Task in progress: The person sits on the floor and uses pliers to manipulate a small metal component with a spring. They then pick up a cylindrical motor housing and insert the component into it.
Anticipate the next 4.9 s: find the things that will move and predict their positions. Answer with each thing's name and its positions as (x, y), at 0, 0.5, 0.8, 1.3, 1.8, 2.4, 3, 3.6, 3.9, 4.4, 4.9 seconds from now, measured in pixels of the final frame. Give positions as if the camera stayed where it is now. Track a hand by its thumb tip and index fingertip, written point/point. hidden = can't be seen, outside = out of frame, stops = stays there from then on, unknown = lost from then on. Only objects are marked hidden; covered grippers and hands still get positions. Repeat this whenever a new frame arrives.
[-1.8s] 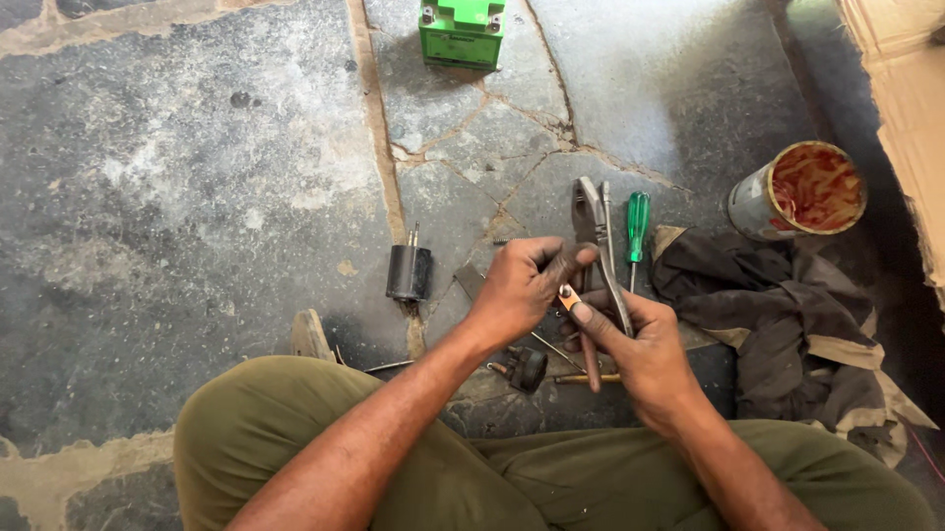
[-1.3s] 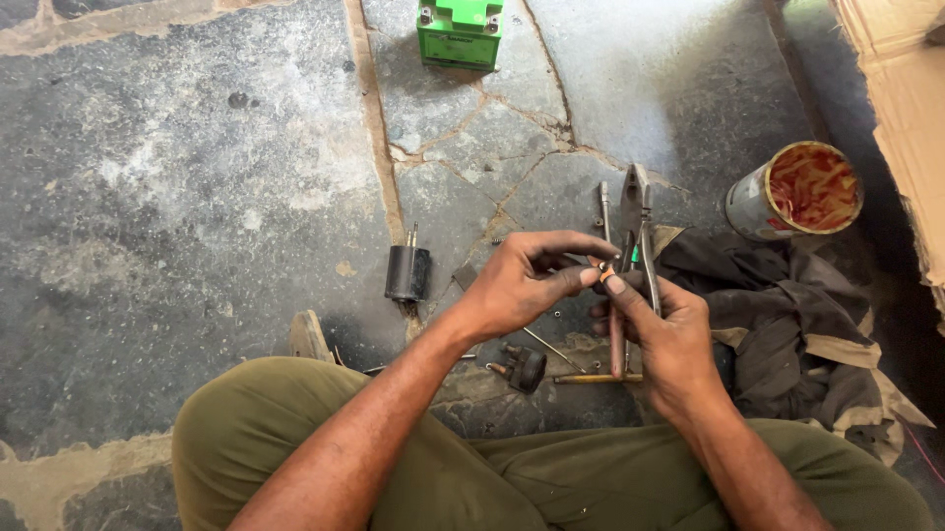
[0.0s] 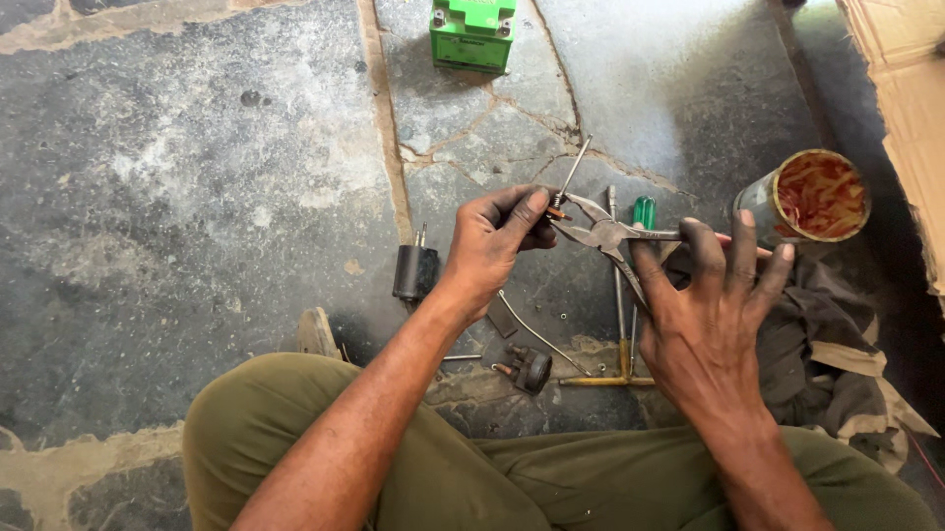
pliers with one red handle: (623, 240) (626, 241) (628, 242) (639, 252) (640, 260) (630, 262) (639, 247) (627, 247) (626, 246) (623, 256) (620, 262)
metal rod with spring and copper plate: (567, 184) (574, 186) (576, 185) (585, 195) (584, 204) (584, 185) (569, 196) (575, 198) (579, 204) stops
left hand: (541, 198)/(556, 200) (549, 199)/(561, 202) (547, 200)/(562, 202) (559, 208)/(571, 209) (562, 219)/(573, 216) (550, 206)/(570, 200) (550, 207)/(559, 188) (560, 226)/(568, 193) (557, 227)/(565, 194) (557, 229)/(563, 202) (562, 233)/(564, 206)
right hand: (654, 300)/(636, 250) (649, 292)/(640, 244) (654, 292)/(645, 244) (670, 313)/(642, 254) (685, 310)/(644, 252) (658, 285)/(642, 256) (650, 301)/(653, 243) (657, 296)/(646, 249) (654, 296)/(645, 248) (650, 303)/(633, 255) (646, 315)/(631, 263)

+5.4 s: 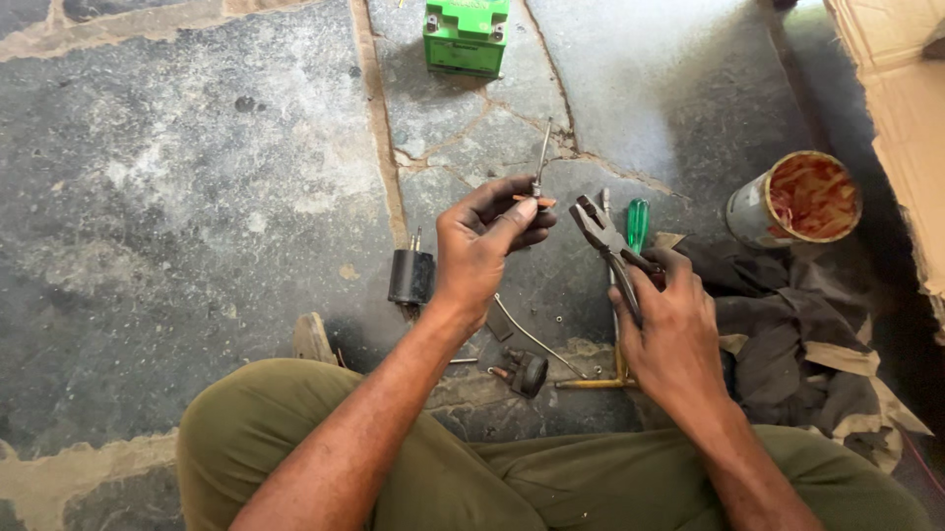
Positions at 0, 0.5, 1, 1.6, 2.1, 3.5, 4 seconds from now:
pliers with one red handle: (619, 258) (615, 260) (605, 263) (611, 265) (623, 259) (616, 251) (600, 255)
metal rod with spring and copper plate: (539, 174) (546, 217) (548, 228) (539, 234) (562, 222) (524, 206) (539, 219)
left hand: (527, 207)/(533, 183) (508, 213)/(549, 197) (514, 216)/(553, 208) (520, 218)/(559, 212) (547, 213)/(572, 202) (504, 193)/(513, 188) (521, 206)/(527, 201)
right hand: (615, 296)/(627, 261) (613, 297)/(625, 263) (614, 293)/(613, 251) (646, 290)/(632, 261) (656, 311)/(642, 263) (612, 293)/(628, 262) (612, 297)/(620, 250)

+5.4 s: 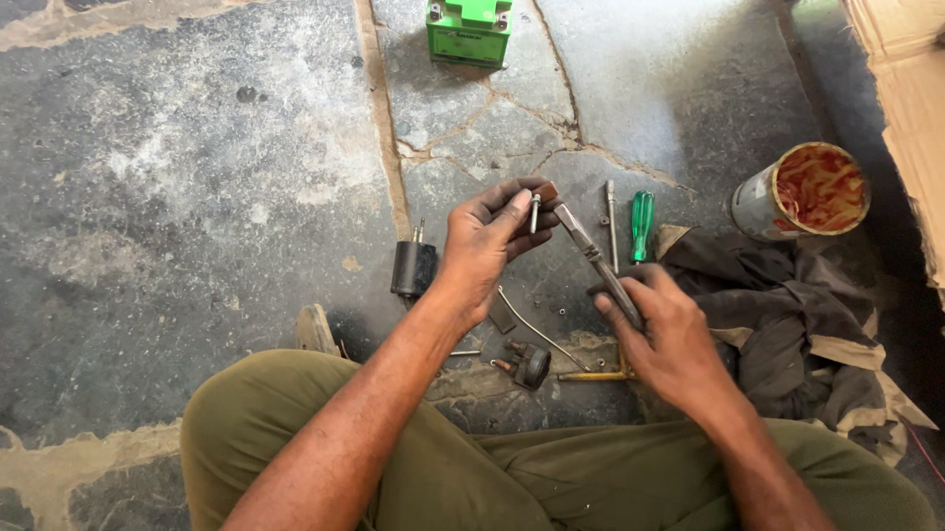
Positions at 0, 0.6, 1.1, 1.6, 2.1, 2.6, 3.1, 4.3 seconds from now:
pliers with one red handle: (602, 270) (589, 270) (590, 274) (593, 279) (599, 269) (604, 266) (609, 263) (568, 295)
metal rod with spring and copper plate: (537, 204) (545, 200) (554, 205) (557, 215) (536, 198) (546, 223) (527, 222) (556, 208)
left hand: (524, 196)/(543, 186) (534, 208)/(548, 185) (537, 208)/(556, 194) (541, 218)/(563, 203) (525, 208)/(535, 197) (531, 213)/(537, 196) (519, 201)/(535, 188) (513, 202)/(542, 194)
right hand: (601, 300)/(609, 292) (587, 305)/(595, 310) (587, 307)/(591, 319) (588, 311)/(604, 328) (591, 303)/(596, 292) (600, 299)/(581, 305) (597, 302)/(581, 293) (597, 310)/(565, 338)

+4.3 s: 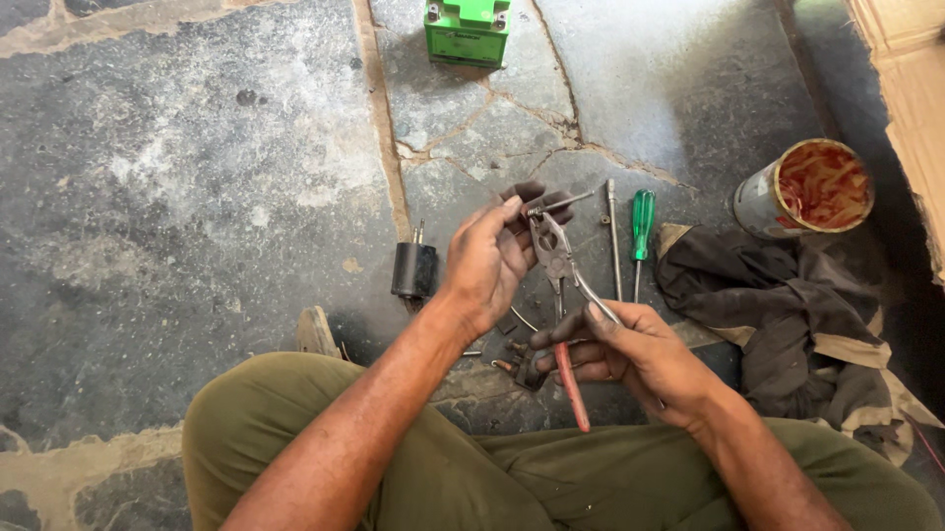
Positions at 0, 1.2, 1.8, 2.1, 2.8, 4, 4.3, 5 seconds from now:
pliers with one red handle: (565, 292) (575, 313) (580, 282) (576, 287) (579, 289) (586, 282) (578, 292) (582, 301)
metal rod with spring and copper plate: (552, 205) (549, 263) (534, 216) (533, 221) (530, 226) (536, 206) (545, 208) (564, 221)
left hand: (509, 200)/(538, 190) (547, 221)/(576, 222) (525, 196)/(549, 202) (527, 200)/(548, 211) (524, 212)/(542, 232) (516, 188)/(535, 228) (530, 189)/(533, 240) (547, 206)/(524, 248)
right hand: (595, 307)/(563, 335) (603, 327)/(582, 355) (582, 317)/(582, 346) (577, 322)/(584, 353) (576, 322)/(594, 328) (598, 322)/(600, 347) (596, 321)/(584, 349) (607, 325)/(590, 360)

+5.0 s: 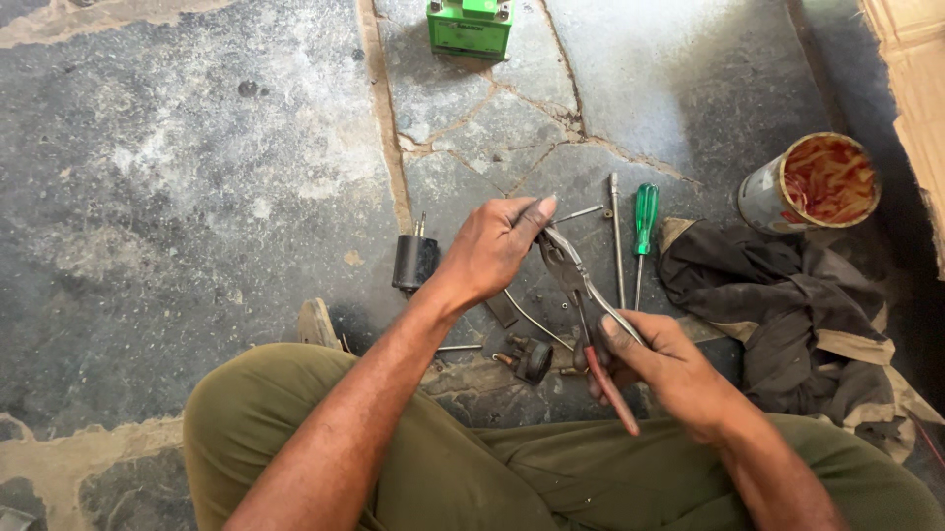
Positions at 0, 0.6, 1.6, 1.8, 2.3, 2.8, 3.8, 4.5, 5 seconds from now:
pliers with one red handle: (583, 298) (578, 296) (630, 247) (616, 250) (625, 238) (622, 243) (607, 249) (591, 287) (591, 287)
metal rod with spring and copper plate: (567, 217) (566, 215) (534, 180) (552, 178) (552, 209) (559, 216) (553, 170) (600, 217) (610, 203)
left hand: (550, 202)/(526, 244) (551, 204)/(541, 230) (536, 192)/(543, 162) (552, 208)/(546, 158) (537, 213)/(547, 162) (539, 213)/(554, 173) (549, 183)/(535, 155) (589, 213)/(592, 183) (592, 204)/(603, 174)
right hand: (608, 322)/(590, 357) (593, 322)/(583, 360) (609, 285)/(603, 268) (602, 293)/(613, 259) (624, 293)/(625, 246) (648, 290)/(630, 252) (609, 281)/(628, 268) (634, 236)/(623, 236) (632, 230)/(622, 231)

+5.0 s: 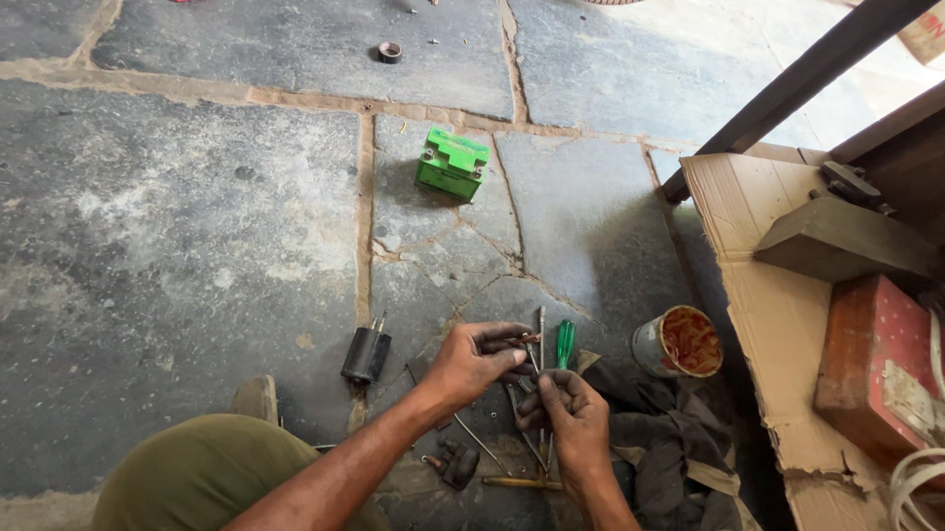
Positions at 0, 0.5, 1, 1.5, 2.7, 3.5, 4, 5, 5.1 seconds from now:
left hand: (521, 354)/(529, 332) (523, 359)/(529, 330) (524, 359)/(538, 330) (524, 356)/(535, 329) (525, 359)/(533, 326) (526, 368)/(538, 335) (542, 364)/(544, 347) (527, 430)/(552, 335) (536, 431)/(552, 336)
right hand: (545, 380)/(536, 380) (537, 384)/(533, 382) (531, 387)/(535, 384) (534, 384)/(530, 386) (525, 391)/(529, 386) (524, 393)/(528, 394) (532, 387)/(539, 386) (547, 390)/(541, 386) (544, 388)/(538, 384)

